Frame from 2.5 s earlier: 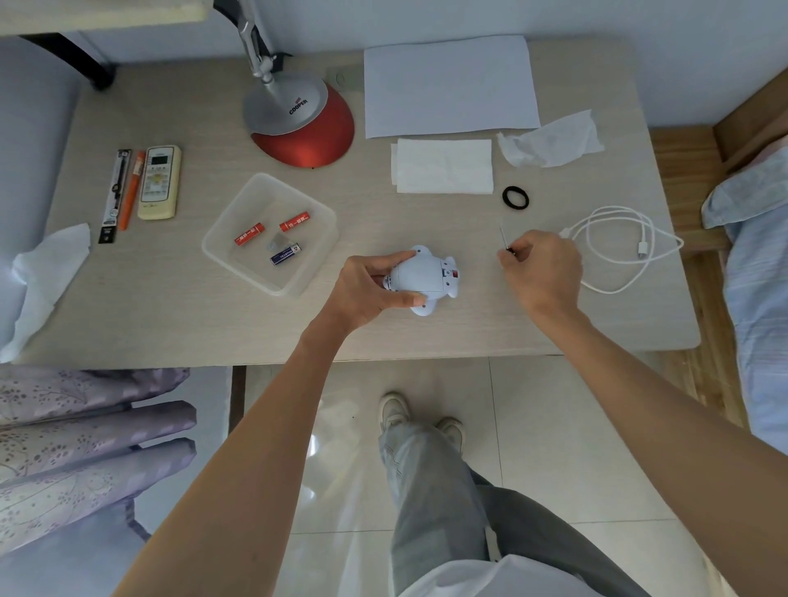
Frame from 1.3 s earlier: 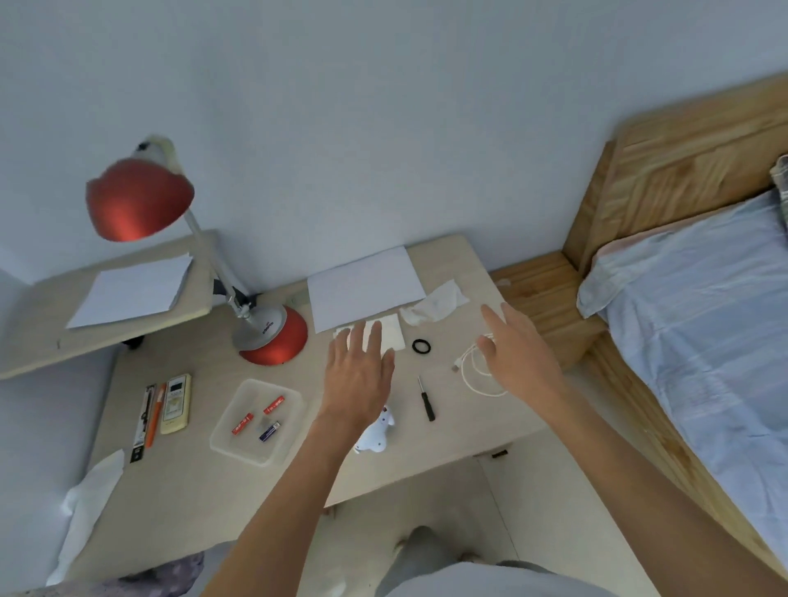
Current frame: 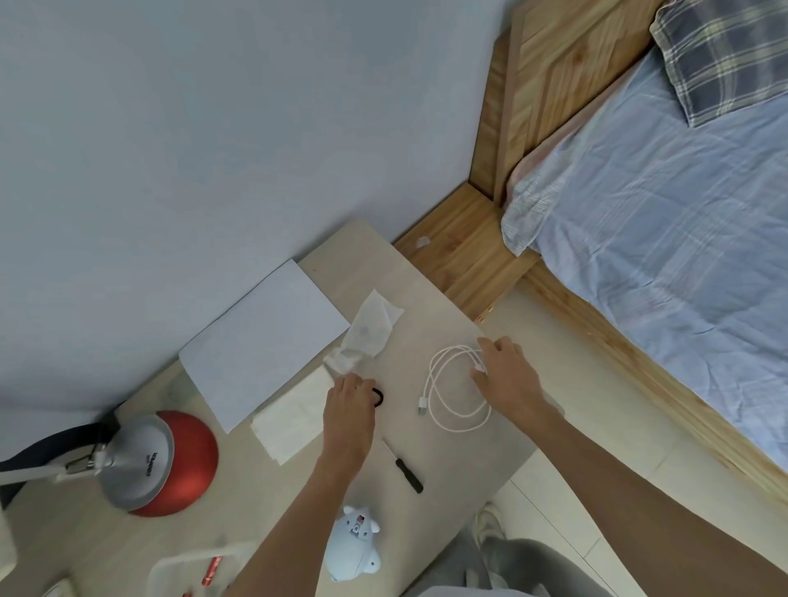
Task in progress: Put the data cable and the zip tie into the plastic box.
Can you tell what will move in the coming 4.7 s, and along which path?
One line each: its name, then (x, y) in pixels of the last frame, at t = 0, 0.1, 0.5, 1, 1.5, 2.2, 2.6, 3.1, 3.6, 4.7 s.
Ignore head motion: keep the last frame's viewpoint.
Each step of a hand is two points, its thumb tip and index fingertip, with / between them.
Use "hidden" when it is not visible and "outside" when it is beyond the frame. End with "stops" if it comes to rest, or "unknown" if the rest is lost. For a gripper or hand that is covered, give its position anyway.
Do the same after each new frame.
white data cable: (454, 389) (454, 388) (451, 394) (452, 401) (450, 405) (445, 407) (440, 422) (360, 542) outside outside
black ring-shaped tie: (376, 396) (375, 397) (377, 399) (376, 403) (373, 410) (361, 420) (338, 454) outside outside outside
left hand: (364, 403)/(372, 399) (365, 403)/(373, 401) (362, 408)/(371, 402) (359, 405)/(372, 391) (356, 407)/(368, 403) (362, 414)/(360, 416) (339, 446)/(334, 451) outside outside outside
right hand: (475, 367)/(482, 345) (477, 371)/(480, 348) (484, 377)/(477, 362) (483, 389)/(484, 381) (472, 395)/(481, 383) (476, 397)/(480, 397) (464, 399)/(463, 393) (388, 490)/(385, 482) outside (228, 595)/(241, 570)

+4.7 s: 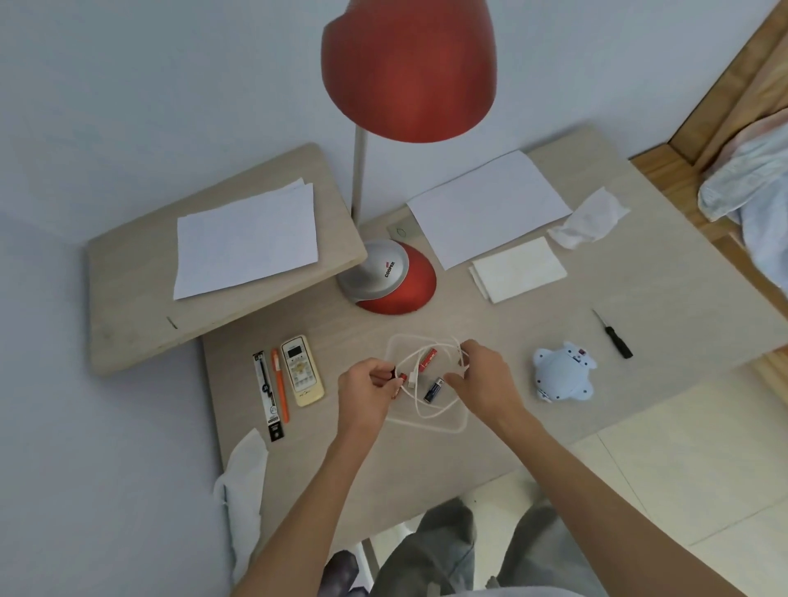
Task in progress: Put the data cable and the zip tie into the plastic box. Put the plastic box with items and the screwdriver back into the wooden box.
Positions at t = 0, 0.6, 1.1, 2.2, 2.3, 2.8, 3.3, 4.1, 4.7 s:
black-handled screwdriver: (614, 337) (614, 337) hidden hidden hidden hidden (610, 328) (776, 289) outside
white data cable: (430, 380) (454, 371) (454, 371) (454, 371) (454, 371) (450, 373) (455, 349) (669, 276) outside
black ring-shaped tie: (392, 374) hidden hidden (402, 362) (402, 362) (405, 367) (408, 356) (527, 284) (748, 216)
clear plastic box: (426, 384) (426, 384) (426, 384) (424, 386) (425, 386) (427, 388) (427, 369) (565, 300) outside
left hand: (400, 385)/(397, 372) (449, 354)/(422, 322) (481, 373)/(434, 347) (397, 402)/(378, 383) (396, 408)/(377, 384) (390, 424)/(391, 400) (417, 402)/(415, 393) (544, 355)/(543, 341) (751, 301)/(761, 250)
right hand: (448, 377)/(459, 364) (518, 340)/(523, 303) (623, 325)/(617, 284) (608, 348)/(592, 324) (612, 349)/(593, 327) (618, 353)/(597, 329) (624, 340)/(600, 320) (781, 282)/(766, 249) outside

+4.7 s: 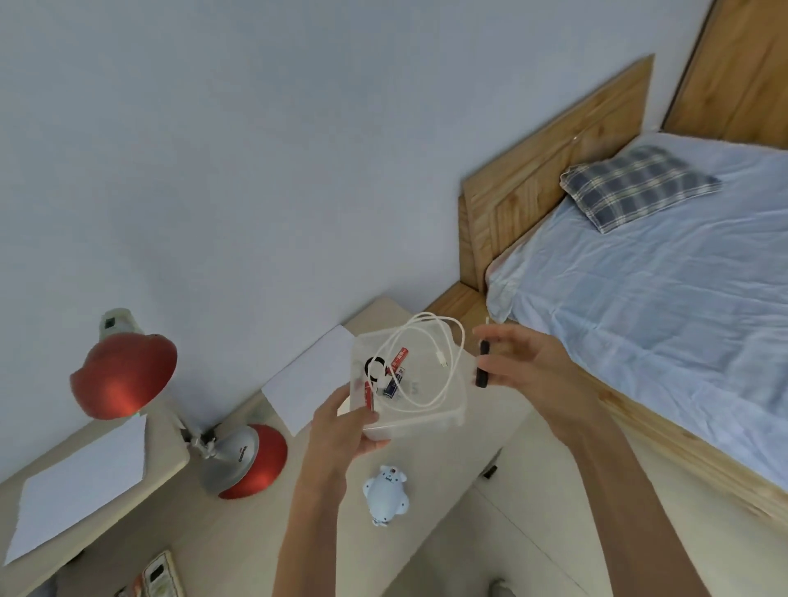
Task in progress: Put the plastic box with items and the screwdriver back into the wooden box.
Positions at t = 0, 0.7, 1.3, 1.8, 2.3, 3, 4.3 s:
black-handled screwdriver: (483, 361) outside hidden hidden hidden hidden hidden
white data cable: (417, 359) outside hidden hidden hidden hidden hidden
black ring-shaped tie: (376, 368) outside hidden hidden hidden hidden hidden
clear plastic box: (409, 380) outside hidden hidden hidden hidden hidden
left hand: (376, 419)/(376, 388) outside unknown
right hand: (480, 362)/(477, 338) outside unknown

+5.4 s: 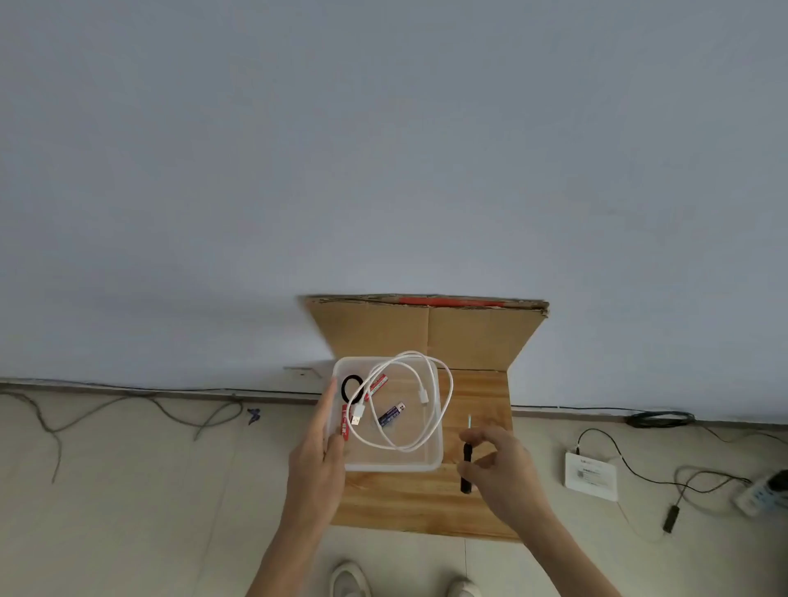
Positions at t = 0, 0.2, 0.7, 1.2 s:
white data cable: (400, 401) (404, 416) (414, 442) (411, 446)
black ring-shaped tie: (353, 389) (366, 405) (380, 427) (380, 430)
clear plastic box: (387, 414) (393, 425) (402, 449) (399, 453)
left hand: (334, 432)/(339, 375) (357, 436)/(355, 395) (371, 452)/(368, 419) (372, 454)/(361, 426)
right hand: (463, 464)/(462, 439) (462, 470)/(460, 448) stops

